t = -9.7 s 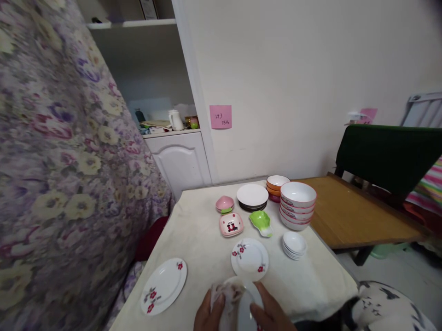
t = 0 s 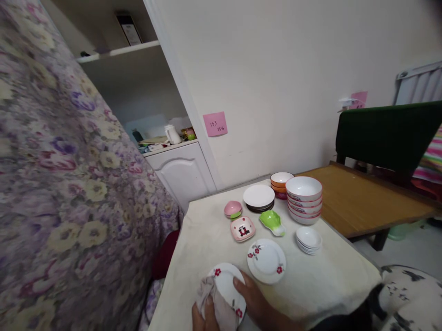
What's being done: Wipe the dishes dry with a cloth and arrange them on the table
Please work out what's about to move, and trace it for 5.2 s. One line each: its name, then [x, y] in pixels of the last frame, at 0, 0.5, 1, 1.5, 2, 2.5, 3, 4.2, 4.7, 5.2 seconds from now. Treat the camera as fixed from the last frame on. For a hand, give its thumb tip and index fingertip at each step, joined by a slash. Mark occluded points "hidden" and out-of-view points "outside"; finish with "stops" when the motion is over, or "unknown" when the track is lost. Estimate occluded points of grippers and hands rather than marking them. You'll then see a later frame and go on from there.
white plate with red flowers: [225, 295] [221, 294] [221, 297] [222, 300] [224, 303] [224, 305] [225, 305] [223, 301] [225, 305] [225, 305]
left hand: [204, 297]/[204, 293] [204, 293]/[204, 291] [205, 292]/[205, 287] [206, 288]/[206, 283] [208, 289]/[207, 283] [209, 289]/[207, 282] stops
right hand: [234, 282]/[226, 271] [231, 287]/[224, 274] [230, 289]/[223, 274] [229, 290]/[223, 276] [229, 291]/[222, 279] [230, 292]/[222, 279] [231, 287]/[223, 282] [231, 293]/[223, 275] [231, 289]/[223, 280] [236, 283]/[225, 278]

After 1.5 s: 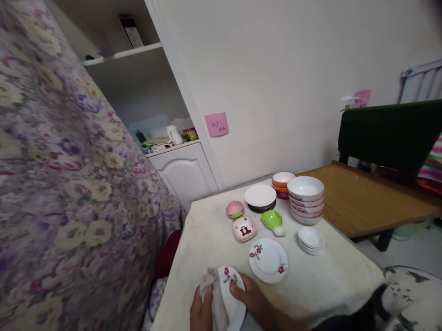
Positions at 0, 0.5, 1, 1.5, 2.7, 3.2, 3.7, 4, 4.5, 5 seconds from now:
right hand: [231, 289]/[224, 275] [231, 289]/[224, 278] [232, 290]/[224, 278] [233, 286]/[225, 280] [233, 292]/[225, 274] [233, 287]/[225, 278] [237, 282]/[227, 277] [235, 297]/[226, 274] [236, 290]/[228, 273] unknown

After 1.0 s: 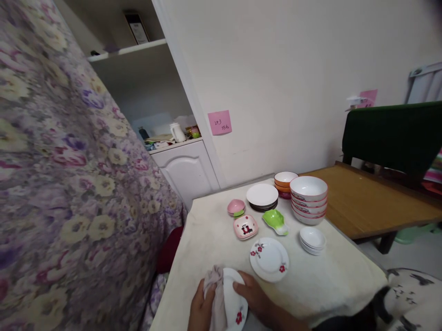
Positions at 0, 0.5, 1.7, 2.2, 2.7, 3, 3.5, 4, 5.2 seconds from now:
pale pinkish-grey cloth: [216, 292] [218, 293] [215, 290] [217, 290] [218, 291] [217, 292] [220, 294] [220, 294] [238, 290]
left hand: [213, 284]/[211, 276] [214, 283]/[212, 276] [211, 281]/[211, 277] [216, 281]/[215, 276] [214, 282]/[214, 278] [212, 283]/[212, 280] [213, 288]/[212, 283] [213, 287]/[213, 283] [242, 289]/[232, 269]
right hand: [233, 287]/[225, 275] [234, 283]/[226, 277] [234, 289]/[226, 271] [234, 284]/[226, 275] [239, 279]/[228, 274] [236, 293]/[228, 271] [237, 287]/[229, 270] unknown

